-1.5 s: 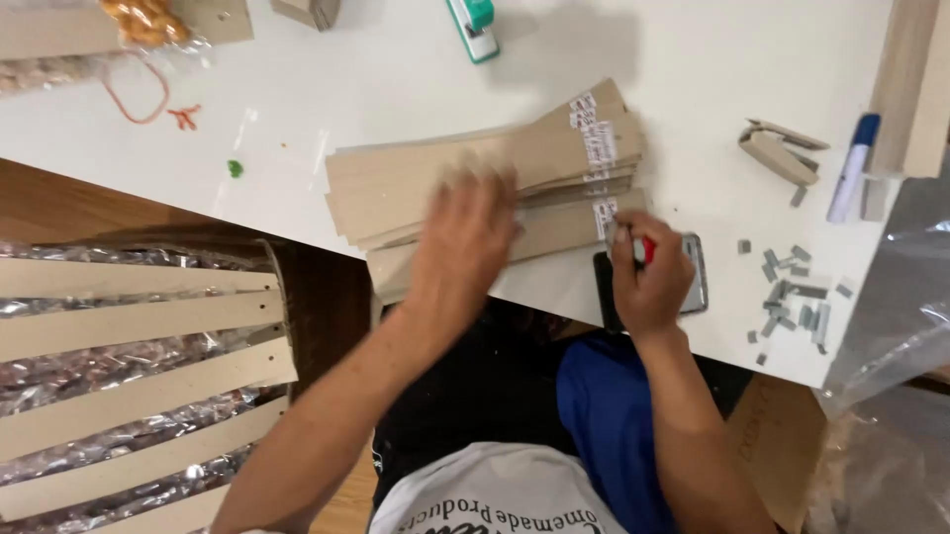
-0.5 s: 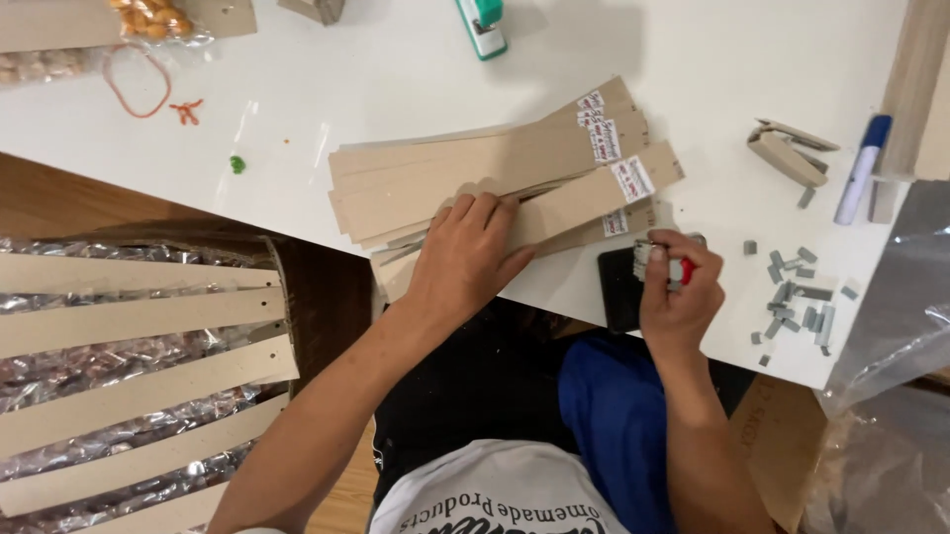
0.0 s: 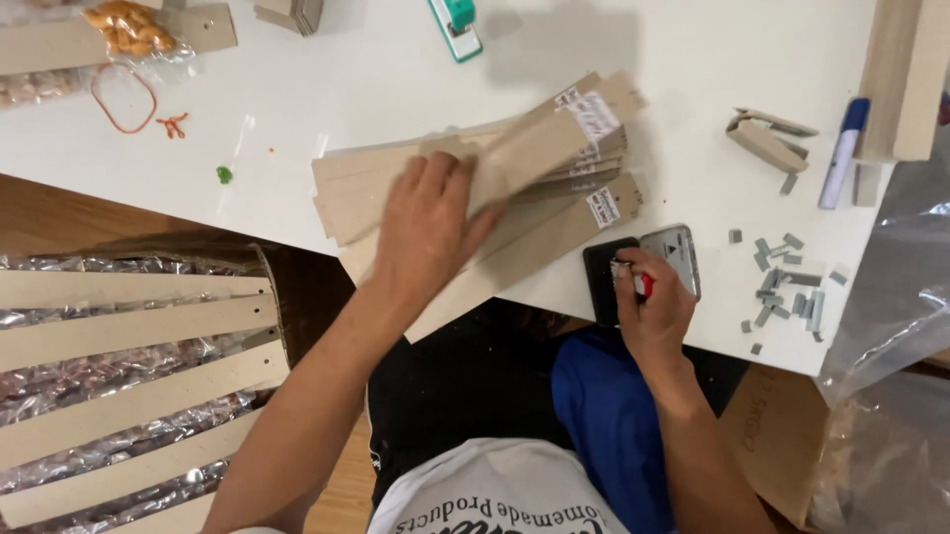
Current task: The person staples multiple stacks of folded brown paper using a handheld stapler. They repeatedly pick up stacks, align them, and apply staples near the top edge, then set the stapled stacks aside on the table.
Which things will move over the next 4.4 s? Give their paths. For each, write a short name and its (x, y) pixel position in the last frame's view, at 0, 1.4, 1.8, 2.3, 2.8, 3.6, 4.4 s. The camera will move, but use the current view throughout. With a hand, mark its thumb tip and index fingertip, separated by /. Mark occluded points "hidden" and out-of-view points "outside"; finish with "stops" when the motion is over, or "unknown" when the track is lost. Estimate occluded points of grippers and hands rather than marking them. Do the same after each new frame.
red-handled date stamp: (635, 280) (619, 240) (626, 245) (626, 281) (610, 202) (613, 212) (643, 279)
left hand: (501, 210)/(473, 167) (499, 258)/(503, 216) (487, 197)/(486, 145) (515, 250)/(505, 212) (505, 254)/(502, 213) (489, 185)/(483, 140) (509, 200)/(493, 150)
right hand: (622, 261)/(633, 269) (608, 226)/(620, 222) (604, 230)/(620, 231) (612, 265)/(624, 273) (599, 189)/(609, 194) (600, 197)/(610, 203) (630, 261)/(642, 267)

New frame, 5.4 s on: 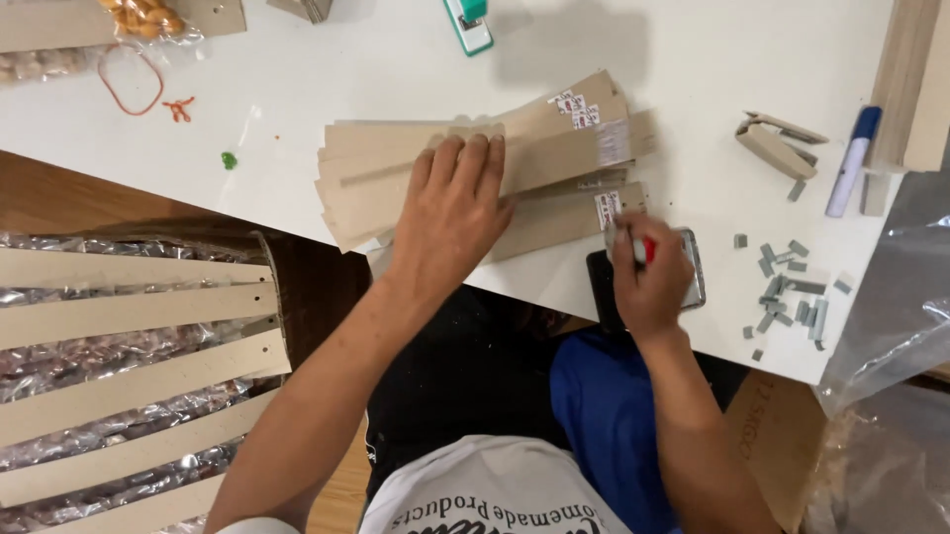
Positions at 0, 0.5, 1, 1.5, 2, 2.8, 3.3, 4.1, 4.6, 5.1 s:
red-handled date stamp: (635, 246) (650, 285) (620, 210) (641, 286) (640, 247) (642, 273) (628, 217) (623, 220) (735, 273) (645, 290)
left hand: (508, 196)/(497, 142) (519, 255)/(510, 212) (526, 249)/(521, 195) (538, 253)/(530, 211) (509, 205)/(496, 137) (528, 244)/(518, 188) (509, 258)/(508, 219) (510, 217)/(497, 158) (585, 343)/(597, 303) (511, 316)/(524, 261)
right hand: (620, 229)/(633, 235) (636, 266)/(649, 275) (610, 194)/(620, 198) (630, 270)/(642, 276) (628, 230)/(638, 235) (629, 257)/(639, 262) (617, 204)/(631, 203) (612, 204)/(619, 212) (763, 257)/(768, 264) (672, 281)/(683, 296)

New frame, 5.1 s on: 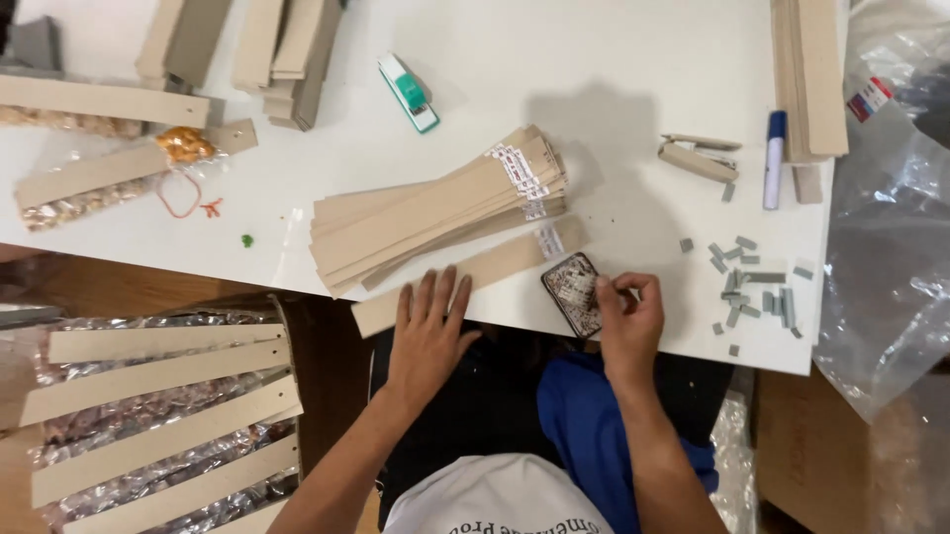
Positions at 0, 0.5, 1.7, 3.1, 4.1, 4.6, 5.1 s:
ink pad tin with hinged lid: (579, 294) (579, 290) (601, 284) stops
green and white stapler: (408, 92) (408, 92) (630, 138) (716, 229) stops
fanned stack of brown paper strips: (438, 212) (438, 209) (425, 173) (397, 31) (382, 71) stops
thick bundle of brown paper strips: (260, 42) (260, 42) (260, 42) (260, 42) outside outside (455, 314)
left hand: (476, 330)/(471, 278) (393, 294)/(406, 266) (424, 203)/(411, 145) (421, 48)/(375, 13) outside outside (434, 338)/(441, 365)
right hand: (605, 278)/(619, 291) (564, 311)/(594, 283) (636, 155)/(634, 118) (447, 227)/(466, 199) (449, 222)/(467, 193) (450, 227)/(467, 199) (460, 328)/(473, 295)

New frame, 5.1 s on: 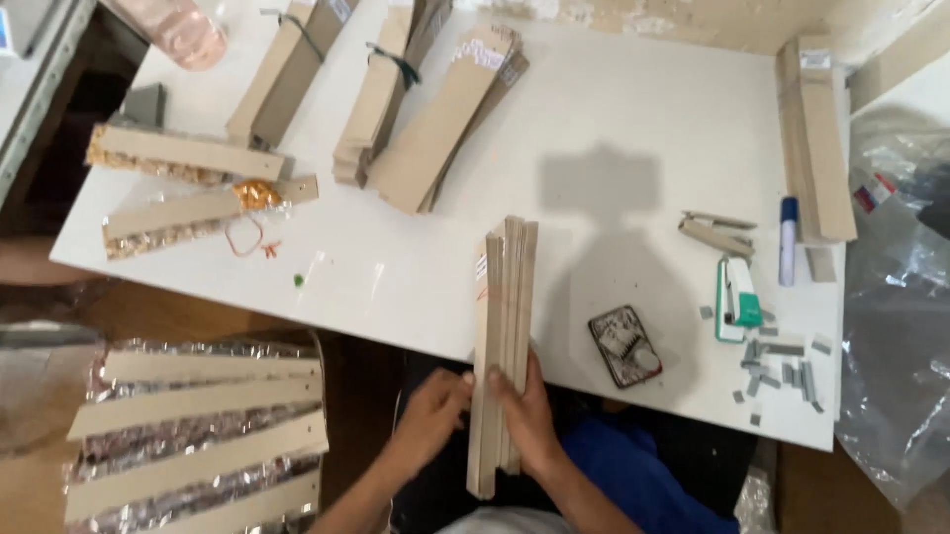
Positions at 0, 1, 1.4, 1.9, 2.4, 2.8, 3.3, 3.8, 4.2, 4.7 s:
thick bundle of brown paper strips: (503, 353) (487, 455) (462, 439) (446, 434) (420, 452) (431, 346) (467, 296) (466, 295) (488, 300) (499, 307)
red rubber band: hidden hidden (553, 424) (509, 438) (453, 305) (419, 226) stops
left hand: (469, 378)/(473, 407) (513, 469)/(495, 382) (486, 476)/(484, 376) (467, 458)/(454, 372) (450, 472)/(441, 389) (456, 333)/(503, 310) (435, 325)/(419, 267) (417, 325)/(387, 277) (428, 335)/(404, 288) (520, 344)/(502, 265)
right hand: (494, 371)/(505, 341) (518, 429)/(521, 414) (583, 403)/(595, 383) (523, 485)/(516, 486) (454, 252)/(460, 236) (502, 360)/(507, 297) (523, 320)/(520, 267) (530, 330)/(541, 264) (591, 317)/(583, 266) (607, 359)/(658, 307)

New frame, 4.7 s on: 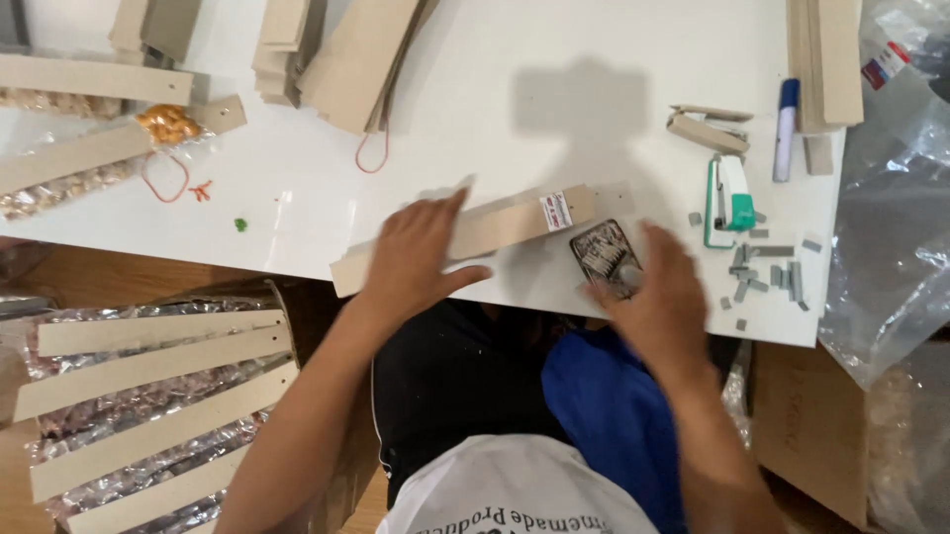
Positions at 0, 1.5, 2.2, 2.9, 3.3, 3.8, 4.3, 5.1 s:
red-handled date stamp: (613, 266) (610, 265) (572, 217) (596, 245) (608, 248) (569, 206) (598, 266) (589, 246)
thick bundle of brown paper strips: (468, 237) (484, 251) stops
left hand: (494, 276)/(467, 188) (508, 255)/(503, 223) (508, 267)/(496, 221) (501, 224)/(481, 168) (504, 268)/(486, 218) (506, 254)/(486, 195) (499, 226)/(480, 177) (493, 213)/(472, 159)
right hand: (590, 283)/(645, 222) (600, 258)/(613, 252) (563, 211)/(576, 209) (582, 235)/(598, 235) (596, 237)/(615, 233) (553, 199)/(568, 197) (589, 255)/(602, 256) (576, 237)/(590, 238)

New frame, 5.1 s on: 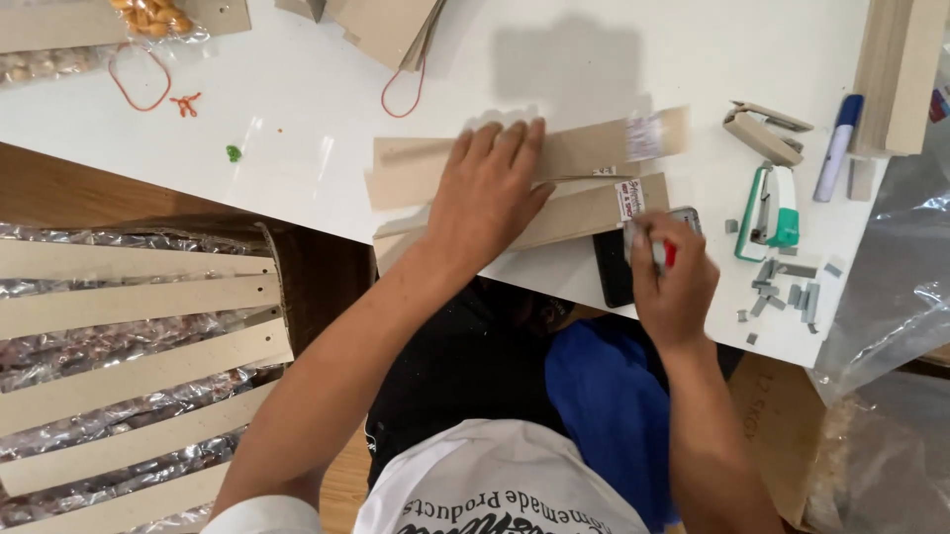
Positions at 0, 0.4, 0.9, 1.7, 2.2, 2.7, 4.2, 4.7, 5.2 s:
red-handled date stamp: (653, 246) (671, 233) (636, 204) (640, 200) (649, 234) (649, 269) (654, 263) (639, 210) (640, 266)
left hand: (546, 190)/(540, 124) (537, 248)/(533, 198) (541, 246)/(533, 190) (531, 249)/(527, 197) (539, 207)/(536, 140) (548, 227)/(543, 172) (551, 199)/(546, 133) (529, 247)/(528, 196) (537, 176)/(530, 124)
right hand: (639, 233)/(654, 237) (656, 220)/(675, 217) (619, 194)/(633, 194) (625, 191)/(640, 193) (630, 216)/(646, 223) (636, 257)/(649, 262) (640, 248)/(653, 253) (626, 197)/(639, 197) (626, 251)/(639, 254)

